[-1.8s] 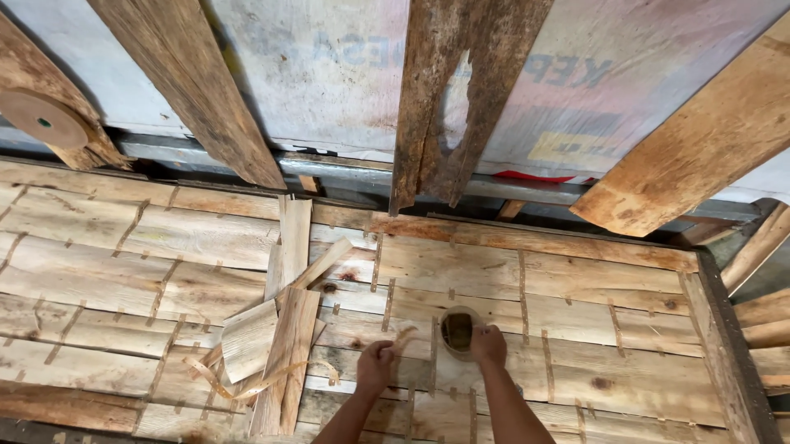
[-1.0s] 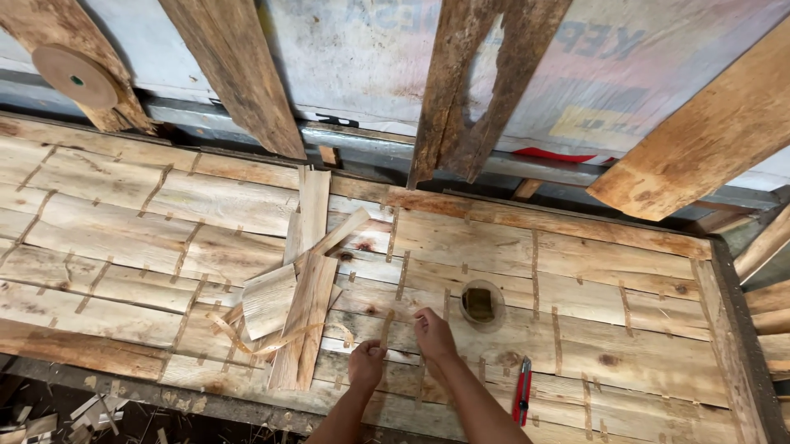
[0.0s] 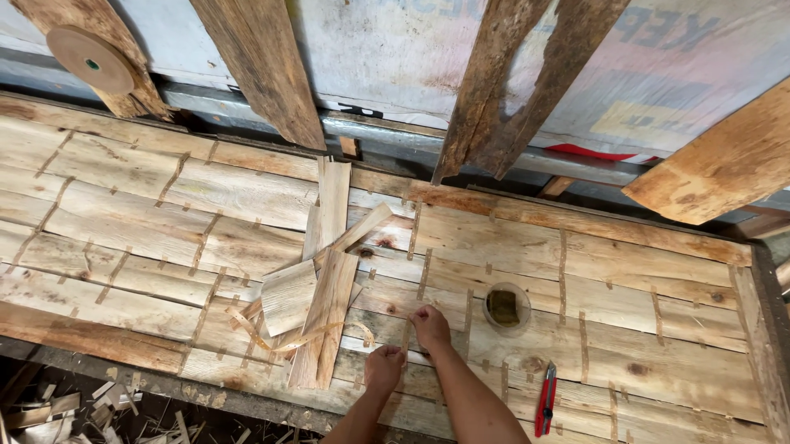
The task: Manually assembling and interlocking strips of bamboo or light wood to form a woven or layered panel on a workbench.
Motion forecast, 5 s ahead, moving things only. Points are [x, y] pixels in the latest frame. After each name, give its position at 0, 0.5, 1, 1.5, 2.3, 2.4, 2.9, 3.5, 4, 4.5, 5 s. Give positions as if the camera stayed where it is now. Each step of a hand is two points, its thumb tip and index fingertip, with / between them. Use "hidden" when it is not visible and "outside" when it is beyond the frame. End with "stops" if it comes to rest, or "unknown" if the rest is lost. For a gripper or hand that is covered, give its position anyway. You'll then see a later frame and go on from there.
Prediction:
left hand: [403, 353]/[399, 353] [401, 355]/[397, 357] [398, 356]/[395, 360] [396, 356]/[394, 361] [396, 358]/[394, 360] [395, 357]/[390, 358] [395, 356]/[391, 359] [403, 361]/[401, 367] [411, 358]/[408, 362] [438, 383]/[430, 383] [396, 365]/[390, 367]
right hand: [410, 314]/[416, 317] [408, 314]/[414, 317] [403, 314]/[410, 318] [404, 316]/[410, 318] [405, 317]/[425, 310] [403, 315]/[421, 308] [401, 319]/[420, 316] stops

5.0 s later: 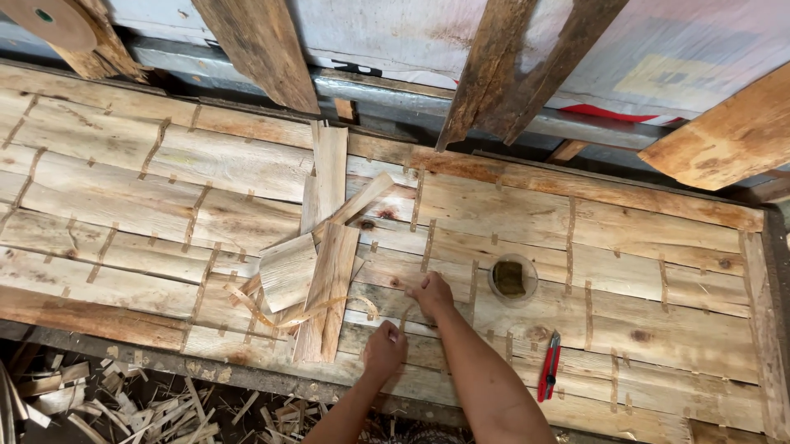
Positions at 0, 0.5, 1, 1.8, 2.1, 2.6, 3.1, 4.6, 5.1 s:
short brown paper tape strip: [404, 316] [392, 310] [388, 312] [405, 324] [428, 342] [486, 322] [529, 284] [513, 281] [473, 308]
left hand: [402, 334]/[396, 336] [391, 328]/[387, 330] [387, 326]/[387, 328] [401, 342]/[399, 342] [426, 345]/[420, 344] [476, 323]/[473, 324] [520, 292]/[511, 279] [506, 298]/[501, 284] [469, 319]/[467, 320]
right hand: [406, 293]/[425, 288] [403, 291]/[427, 283] [401, 286]/[427, 281] [426, 327]/[428, 317] [437, 333]/[436, 332] [497, 314]/[507, 303] [544, 294]/[561, 286] [544, 271]/[546, 282] [524, 306]/[533, 322]

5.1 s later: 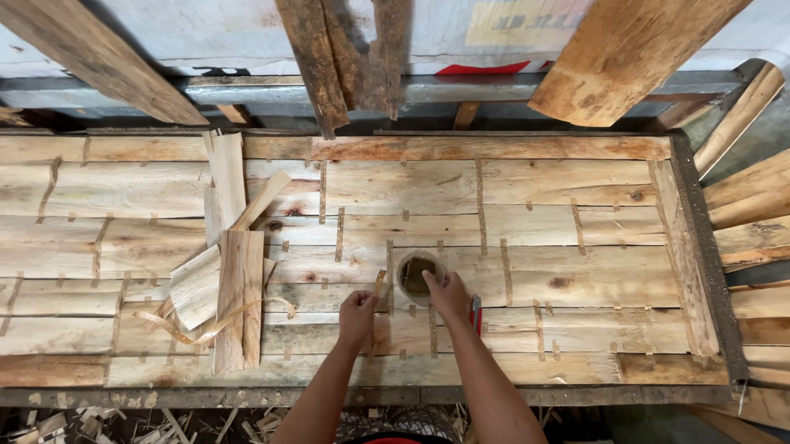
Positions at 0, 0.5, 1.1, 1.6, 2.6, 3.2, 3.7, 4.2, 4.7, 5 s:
short brown paper tape strip: [379, 285] [340, 315] [313, 352] [302, 338] [289, 349] [326, 363] [344, 372] [333, 356] [328, 345] [326, 343]
left hand: [375, 296]/[375, 298] [334, 330]/[334, 332] [307, 365]/[306, 367] [281, 353]/[282, 338] [262, 338]/[261, 330] [316, 378]/[318, 378] [339, 384]/[338, 383] [331, 368]/[329, 370] [326, 362]/[327, 368] [325, 360]/[326, 368]
right hand: [425, 272]/[440, 286] [371, 296]/[378, 284] [316, 336]/[320, 335] [312, 324]/[318, 324] [300, 333]/[305, 333] [337, 344]/[340, 346] [345, 350]/[349, 348] [334, 335]/[340, 332] [327, 326]/[333, 325] [326, 324]/[332, 323]

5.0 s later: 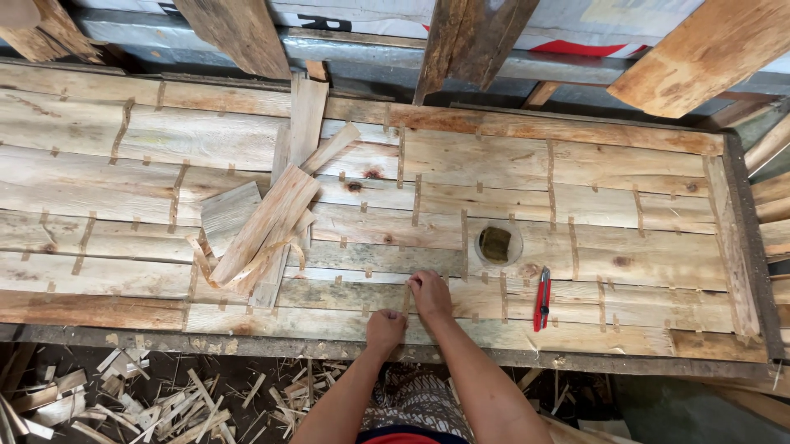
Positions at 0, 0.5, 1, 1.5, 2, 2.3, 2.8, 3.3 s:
short brown paper tape strip: [406, 300] [407, 299] [408, 299] [418, 304] [387, 295] [360, 279] [351, 265] [348, 261]
left hand: [403, 316]/[403, 324] [403, 317]/[403, 324] [406, 316]/[404, 321] [420, 313]/[417, 315] [382, 304]/[382, 302] [360, 277]/[355, 278] [352, 276]/[347, 271] [343, 278]/[339, 276]

